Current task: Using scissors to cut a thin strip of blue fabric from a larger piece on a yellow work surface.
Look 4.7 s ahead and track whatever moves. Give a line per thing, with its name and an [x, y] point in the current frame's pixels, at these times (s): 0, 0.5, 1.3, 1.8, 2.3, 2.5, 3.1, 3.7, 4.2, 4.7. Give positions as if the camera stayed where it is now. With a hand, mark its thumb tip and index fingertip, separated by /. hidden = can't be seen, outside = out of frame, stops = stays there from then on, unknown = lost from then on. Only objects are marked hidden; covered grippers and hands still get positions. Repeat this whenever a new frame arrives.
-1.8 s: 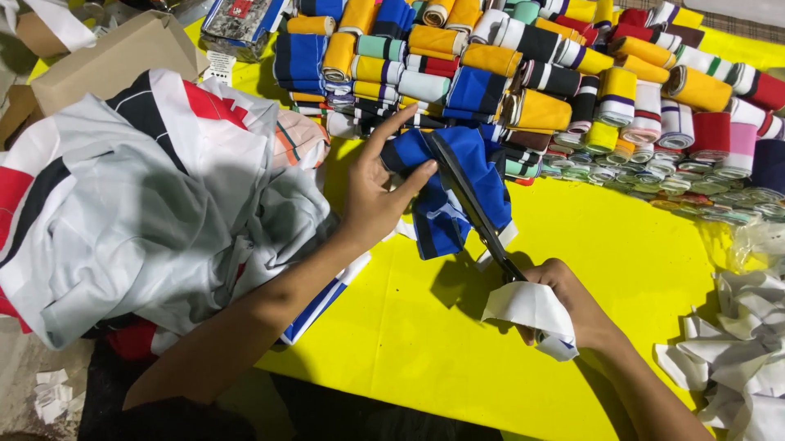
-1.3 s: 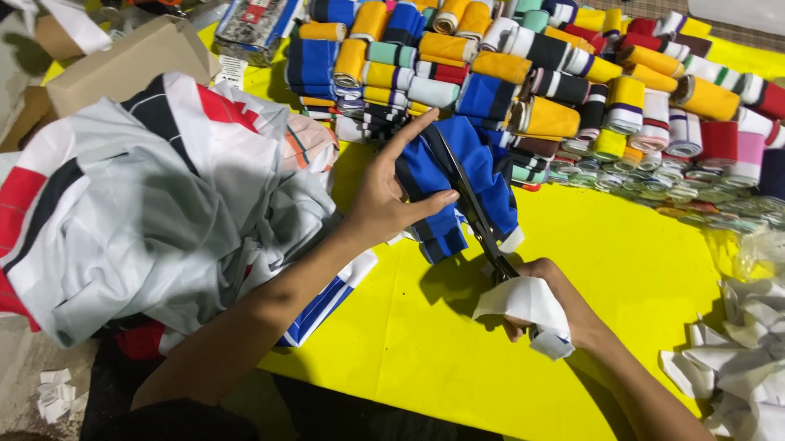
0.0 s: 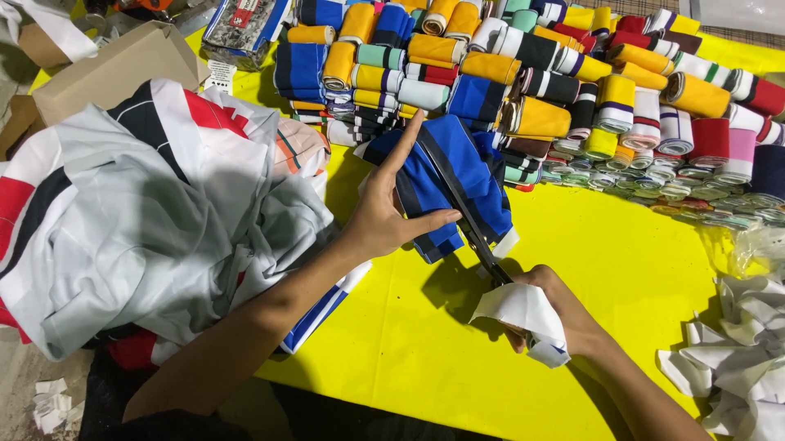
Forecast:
left hand: [455, 218]/[418, 108] [460, 227]/[418, 111] [433, 177]/[403, 107] [441, 197]/[417, 109] [446, 209]/[424, 113] [445, 209]/[423, 112] [441, 195]/[416, 105] [443, 194]/[413, 107] [450, 203]/[413, 113] [451, 204]/[415, 110]
right hand: [522, 350]/[512, 333] [525, 349]/[512, 331] [521, 356]/[512, 316] [520, 350]/[511, 330] [517, 347]/[512, 329] [514, 349]/[511, 332] [508, 342]/[511, 326] [505, 343]/[504, 327] [501, 343]/[498, 329] [501, 347]/[497, 334]

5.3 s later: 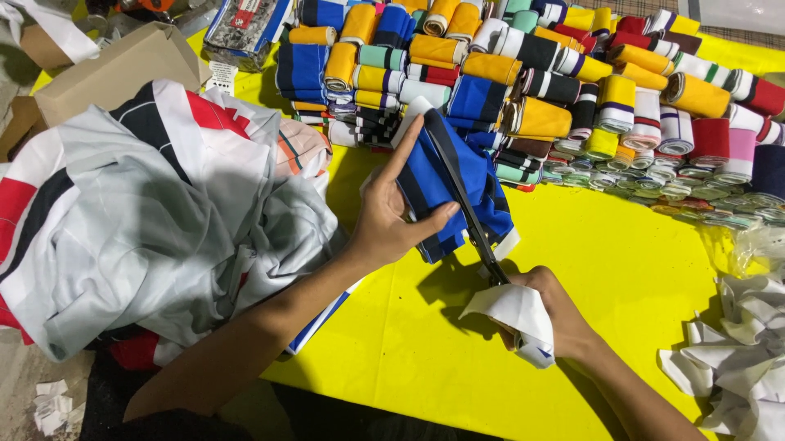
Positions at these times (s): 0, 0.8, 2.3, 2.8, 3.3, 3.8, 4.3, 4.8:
left hand: [455, 210]/[415, 112] [458, 219]/[420, 116] [455, 200]/[416, 122] [457, 203]/[417, 123] [460, 212]/[422, 126] [460, 214]/[423, 128] [464, 219]/[427, 131] [466, 222]/[432, 133]
right hand: [502, 352]/[495, 327] [499, 336]/[502, 318] [486, 323]/[500, 329] [486, 331]/[505, 322] [496, 339]/[494, 328] [497, 329]/[500, 323] [494, 338]/[494, 329] [495, 340]/[494, 320]

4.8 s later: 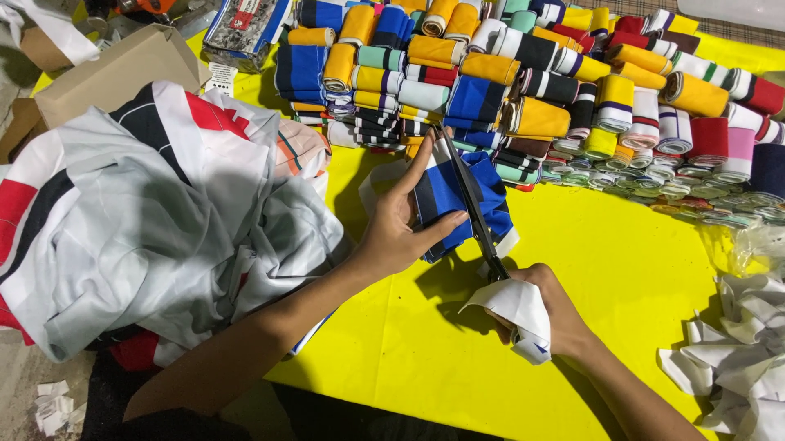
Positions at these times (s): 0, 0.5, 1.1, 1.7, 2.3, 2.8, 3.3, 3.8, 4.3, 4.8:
black tailor's scissors with cloth-wrapped handle: [488, 247] [488, 247] [504, 246] [501, 249] [491, 254] [491, 254] [501, 245] [519, 244] [519, 245] [514, 249]
left hand: [465, 223]/[431, 134] [464, 222]/[430, 134] [444, 185]/[431, 136] [445, 184]/[426, 151] [447, 193]/[444, 175] [451, 201]/[454, 189] [451, 195]/[453, 174] [428, 177]/[433, 156] [425, 169]/[431, 146] [441, 190]/[439, 148]
right hand: [495, 340]/[493, 321] [495, 329]/[495, 317] [523, 323]/[531, 339] [515, 313]/[526, 330] [528, 339]/[518, 323] [523, 340]/[507, 323] [530, 333]/[523, 332] [544, 333]/[550, 327] [549, 323]/[551, 278] [550, 332]/[560, 286]

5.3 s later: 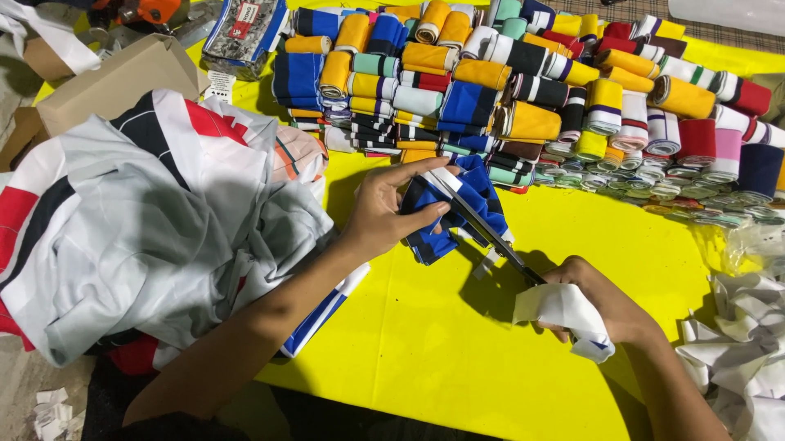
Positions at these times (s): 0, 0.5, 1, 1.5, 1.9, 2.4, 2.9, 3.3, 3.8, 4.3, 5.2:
black tailor's scissors with cloth-wrapped handle: [509, 254] [507, 256] [518, 248] [509, 251] [497, 254] [492, 253] [490, 254] [490, 254] [491, 257] [493, 252] [495, 250]
left hand: [446, 208]/[449, 162] [445, 210]/[446, 172] [434, 196]/[420, 162] [428, 184]/[426, 166] [432, 188]/[422, 165] [435, 190]/[405, 150] [434, 191]/[400, 153] [435, 191]/[403, 150] [435, 193]/[406, 150] [435, 188]/[411, 149] [428, 182]/[436, 173]
right hand: [551, 337]/[555, 288] [550, 335]/[547, 287] [563, 315]/[555, 281] [548, 313]/[543, 282] [519, 318]/[526, 335] [523, 330]/[519, 336] [521, 328]/[523, 335] [521, 329]/[532, 344] [528, 341]/[534, 341] [531, 351]/[528, 335] [520, 339]/[517, 331]

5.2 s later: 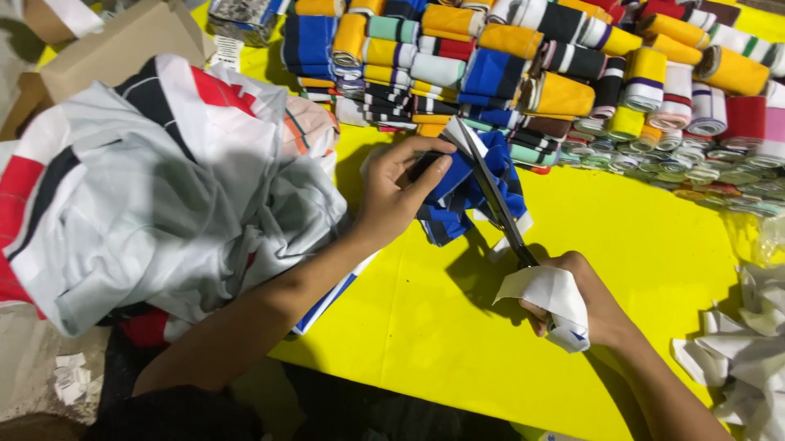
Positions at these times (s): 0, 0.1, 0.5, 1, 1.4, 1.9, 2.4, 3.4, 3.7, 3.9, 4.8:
black tailor's scissors with cloth-wrapped handle: [513, 234] [514, 238] [507, 235] [511, 237] [511, 239] [524, 236] [582, 249] [553, 247] stops
blue and black fabric piece with white edging: [462, 184] [466, 186] [465, 184] [470, 184] [469, 185] [482, 187] [495, 195] [489, 189] stops
left hand: [446, 161]/[455, 151] [452, 162]/[451, 149] [452, 166]/[446, 150] [451, 162]/[447, 145] [452, 163]/[443, 135] [456, 161]/[448, 137] [503, 175]/[499, 143] [503, 185]/[500, 135] [499, 185]/[499, 133] stops
right hand: [536, 327]/[531, 318] [533, 334]/[536, 324] [535, 327]/[539, 319] [530, 331]/[540, 326] [533, 338]/[538, 323] [540, 321]/[550, 314] [599, 331]/[610, 348] [583, 335]/[584, 343] [588, 347]/[585, 342] [583, 355]/[584, 339] [586, 359]/[584, 342]

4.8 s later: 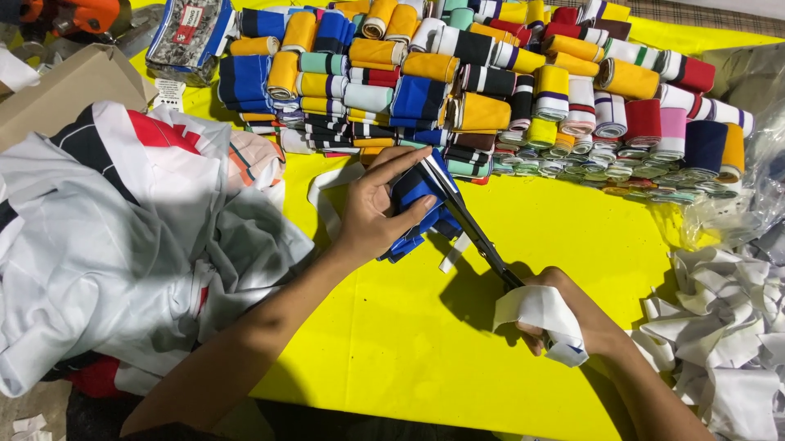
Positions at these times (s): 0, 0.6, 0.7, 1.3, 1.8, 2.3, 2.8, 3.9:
right hand: [527, 355]/[531, 339] [524, 352]/[531, 328] [523, 357]/[528, 331] [522, 363]/[522, 337] [529, 345]/[526, 317] [520, 352]/[518, 325] [518, 343]/[519, 321] [523, 348]/[527, 316]

